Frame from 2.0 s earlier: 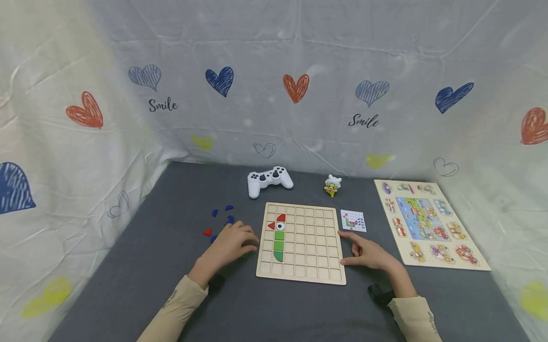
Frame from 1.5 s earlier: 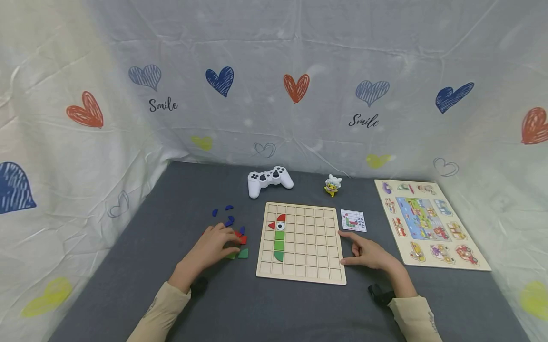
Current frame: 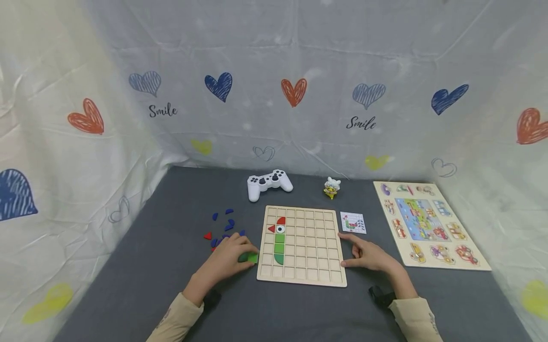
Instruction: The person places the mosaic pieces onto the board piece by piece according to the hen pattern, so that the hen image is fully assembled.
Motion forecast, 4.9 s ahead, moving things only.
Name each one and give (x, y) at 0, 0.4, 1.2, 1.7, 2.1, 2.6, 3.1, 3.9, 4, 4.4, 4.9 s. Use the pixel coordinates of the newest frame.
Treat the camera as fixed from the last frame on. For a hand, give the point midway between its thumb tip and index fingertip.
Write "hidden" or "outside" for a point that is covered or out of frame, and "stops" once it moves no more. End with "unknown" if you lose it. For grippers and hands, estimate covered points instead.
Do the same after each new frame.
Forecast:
light green square tile: (253, 258) (267, 259) (285, 259) stops
left hand: (254, 260) (269, 262) (288, 261) (291, 263) (291, 264) (289, 264) (274, 261) (246, 261) (244, 261) (243, 264) (241, 259)

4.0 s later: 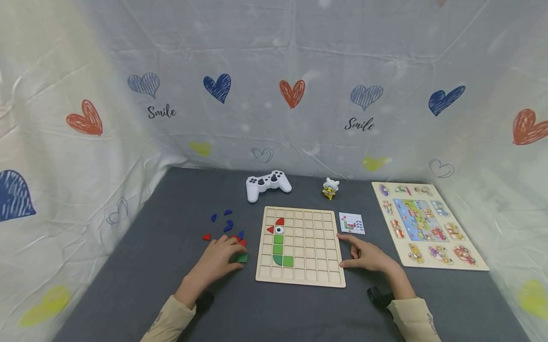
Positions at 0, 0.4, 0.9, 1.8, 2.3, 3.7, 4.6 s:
dark green quarter-circle tile: (243, 258) (243, 259) (243, 260) (247, 263) (247, 262) (285, 263) (300, 260)
left hand: (243, 262) (242, 264) (239, 260) (245, 264) (246, 265) (284, 266) (298, 265)

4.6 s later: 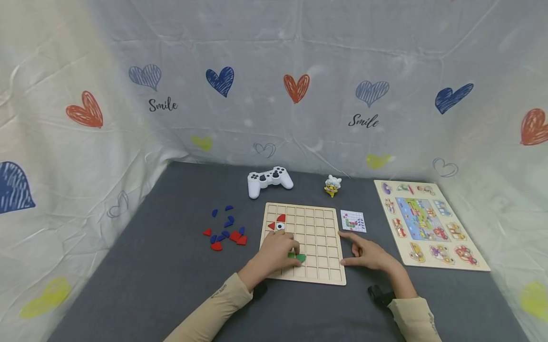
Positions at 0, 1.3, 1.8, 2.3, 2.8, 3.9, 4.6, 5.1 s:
red quarter-circle tile: (242, 241) hidden hidden (242, 241) (244, 247) (254, 247) (275, 246) (287, 245)
left hand: (299, 262) (271, 252) (252, 249) (246, 246) (243, 250) (256, 252) (278, 251) (290, 248)

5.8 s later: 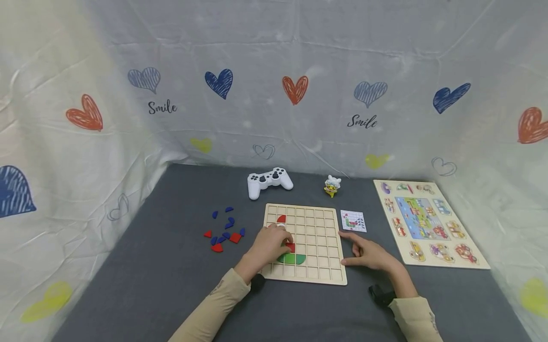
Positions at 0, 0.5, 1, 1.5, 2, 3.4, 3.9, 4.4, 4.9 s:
red square tile: (235, 237) (235, 237) (235, 237) (235, 237) (237, 238) (262, 244) (275, 241) (290, 244) (298, 247)
left hand: (291, 247) (276, 244) (256, 242) (241, 240) (235, 240) (262, 246) (277, 249) (292, 250) (299, 249)

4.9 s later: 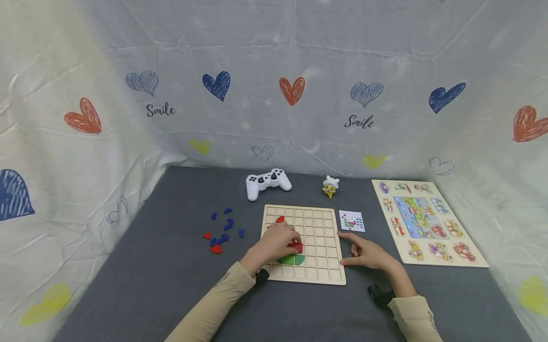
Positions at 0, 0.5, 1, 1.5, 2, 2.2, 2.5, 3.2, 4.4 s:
red quarter-circle tile: (217, 250) (217, 250) (217, 250) (217, 250) hidden hidden hidden (217, 251) (239, 253)
left hand: (298, 249) (300, 251) (296, 250) (279, 248) (254, 248) (246, 250) (233, 251) (218, 255) (237, 255)

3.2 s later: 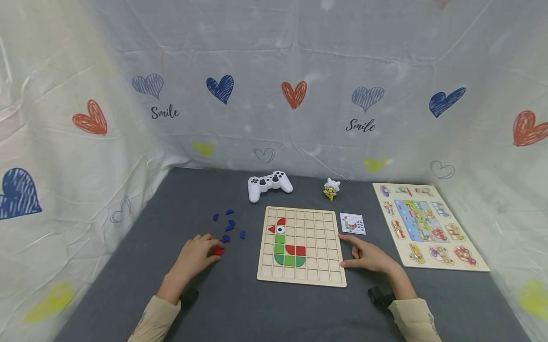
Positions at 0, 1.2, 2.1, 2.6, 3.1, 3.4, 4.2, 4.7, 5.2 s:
red quarter-circle tile: (218, 251) (241, 253) (268, 252) (286, 251) (298, 249) (305, 249) (311, 251) stops
left hand: (219, 256) (239, 256) (269, 255) (285, 255) (299, 252) (306, 252) (311, 253) (310, 251) (297, 247)

